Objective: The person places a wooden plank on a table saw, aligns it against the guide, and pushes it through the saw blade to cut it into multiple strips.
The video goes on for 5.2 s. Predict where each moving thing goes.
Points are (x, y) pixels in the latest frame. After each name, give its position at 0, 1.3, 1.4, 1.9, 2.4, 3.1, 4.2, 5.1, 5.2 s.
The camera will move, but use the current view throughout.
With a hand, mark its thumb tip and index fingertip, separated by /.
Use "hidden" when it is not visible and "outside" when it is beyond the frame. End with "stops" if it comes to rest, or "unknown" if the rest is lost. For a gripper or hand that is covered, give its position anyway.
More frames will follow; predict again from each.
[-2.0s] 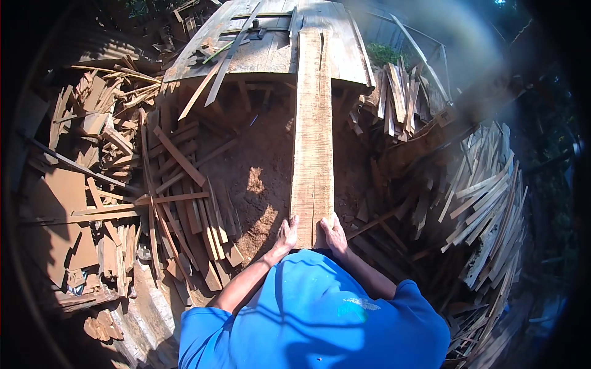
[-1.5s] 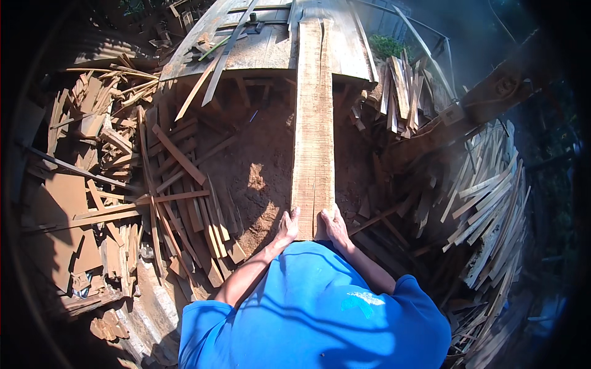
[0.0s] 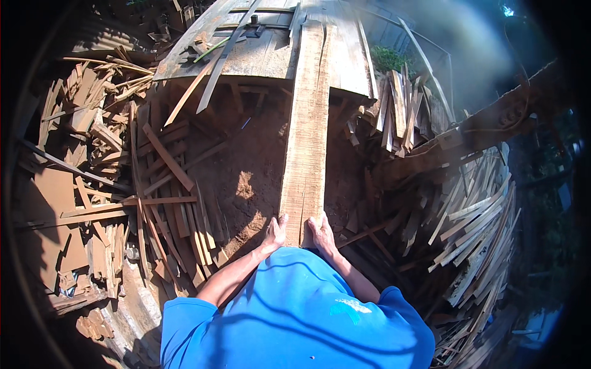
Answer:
long cracked wooden plank: (308, 136) (308, 126) (307, 126) (307, 122) (307, 119) (306, 115) (307, 109) (308, 104) (308, 104)
left hand: (287, 215)/(277, 221) (287, 204)/(278, 211) (287, 204)/(278, 209) (286, 200)/(281, 207) (285, 194)/(277, 202) (286, 191)/(279, 199) (288, 183)/(282, 185) (287, 175)/(283, 175) (286, 176)/(284, 172)
right hand: (312, 221)/(317, 209) (311, 209)/(316, 199) (311, 208)/(316, 198) (311, 204)/(316, 194) (310, 199)/(314, 191) (310, 191)/(314, 184) (311, 179)/(316, 172) (311, 168)/(316, 163) (312, 168)/(316, 162)

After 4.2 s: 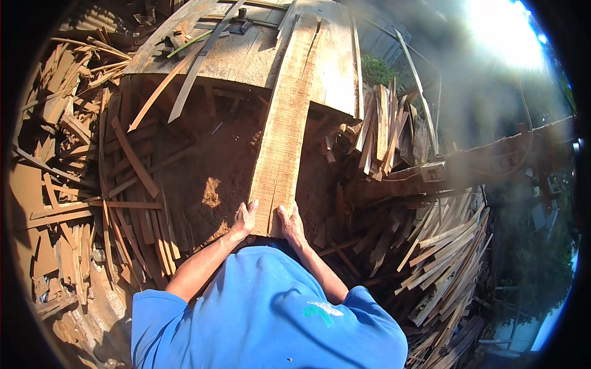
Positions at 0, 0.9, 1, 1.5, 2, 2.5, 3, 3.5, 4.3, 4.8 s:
long cracked wooden plank: (284, 126) (286, 120) (286, 120) (287, 115) (288, 111) (290, 104) (290, 100) (292, 96) (292, 91) (292, 89)
left hand: (257, 207)/(250, 206) (256, 197)/(252, 194) (255, 198)/(253, 192) (259, 185)/(252, 190) (258, 184)/(252, 179) (261, 178)/(256, 177) (264, 173)/(257, 170) (263, 173)/(258, 164) (261, 165)/(263, 148) (272, 152)/(259, 151)
right hand: (281, 208)/(287, 199) (283, 196)/(288, 188) (283, 195)/(288, 187) (284, 188)/(289, 181) (284, 182)/(289, 176) (287, 176)/(290, 171) (288, 171)/(290, 166) (289, 165)/(292, 161) (291, 156)/(293, 153) (291, 151)/(293, 148)

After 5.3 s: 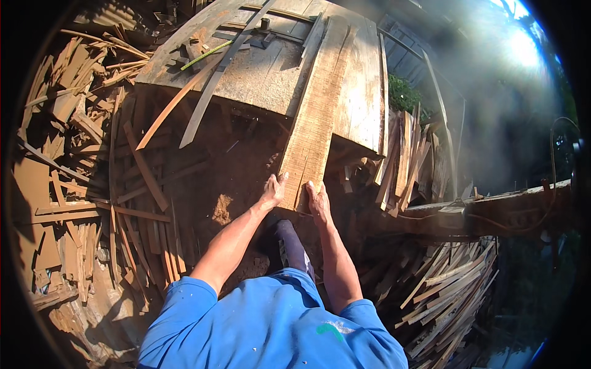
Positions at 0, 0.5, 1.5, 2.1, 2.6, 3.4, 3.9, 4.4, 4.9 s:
long cracked wooden plank: (317, 116) (317, 110) (319, 104) (320, 99) (320, 95) (325, 89) (325, 85) stops
left hand: (279, 187)/(284, 172) (284, 177)/(282, 166) (285, 169)/(290, 156) (291, 161)/(283, 156) (287, 157)/(286, 147) (295, 150)/(297, 139) (300, 147)/(299, 136) (303, 135)/(293, 141) (298, 135)/(296, 128)
right hand: (311, 183)/(312, 180) (312, 177)/(313, 174) (314, 167)/(315, 165) (315, 160)/(316, 160) (317, 154)/(319, 154) (321, 147)/(322, 148) (323, 144)/(323, 146) (324, 140)/(323, 140) (323, 135)/(323, 136)

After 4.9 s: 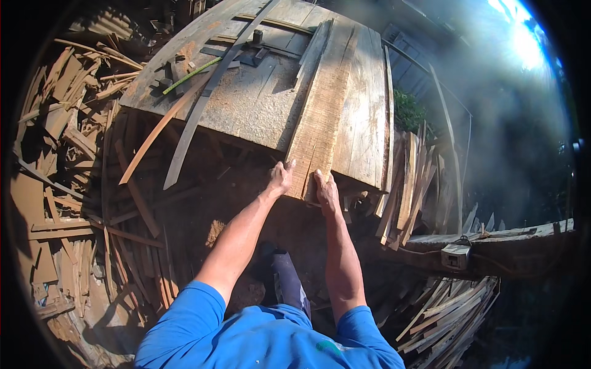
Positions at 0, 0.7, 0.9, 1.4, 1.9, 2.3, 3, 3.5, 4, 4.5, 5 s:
long cracked wooden plank: (324, 109) (326, 102) (326, 101) (326, 99) (326, 99) (326, 95) (325, 93) (326, 90) (327, 89) (329, 83) (330, 77)
left hand: (292, 168)/(290, 159) (292, 154)/(280, 162) (293, 152)/(280, 161) (297, 154)/(284, 161) (291, 173)/(286, 150) (292, 172)/(289, 148) (260, 125)/(250, 110) (251, 119)/(240, 107) stops
right hand: (319, 171)/(320, 170) (316, 164)/(314, 173) (317, 162)/(314, 175) (309, 168)/(331, 160) (313, 159)/(330, 151) (314, 154)/(332, 148) (312, 147)/(334, 140) stops

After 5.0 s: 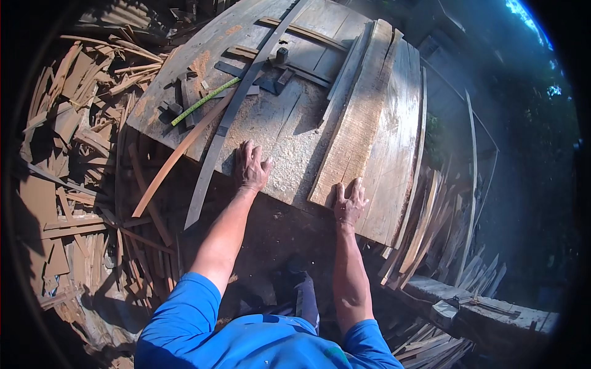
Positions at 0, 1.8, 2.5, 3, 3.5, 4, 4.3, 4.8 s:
long cracked wooden plank: (361, 116) (365, 105) (367, 101) (368, 98) (367, 94) (367, 93) stops
right hand: (340, 185)/(360, 178) (344, 167)/(363, 163) (348, 159)/(367, 155) (351, 155)/(369, 151) (354, 150)/(371, 146) (355, 146)/(372, 142) (355, 144)/(371, 141) (356, 140)/(373, 137)

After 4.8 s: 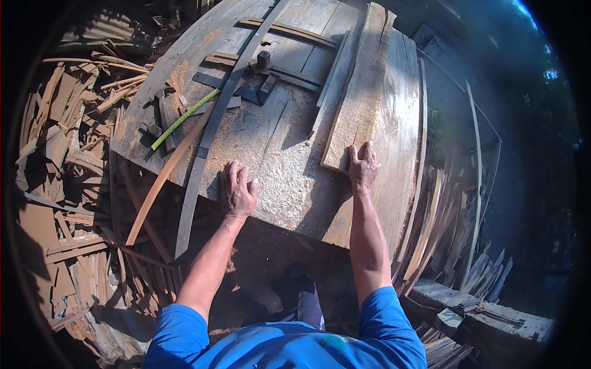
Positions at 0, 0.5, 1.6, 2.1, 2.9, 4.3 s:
long cracked wooden plank: (362, 89) (364, 85) hidden (365, 78) (365, 74) (367, 70)

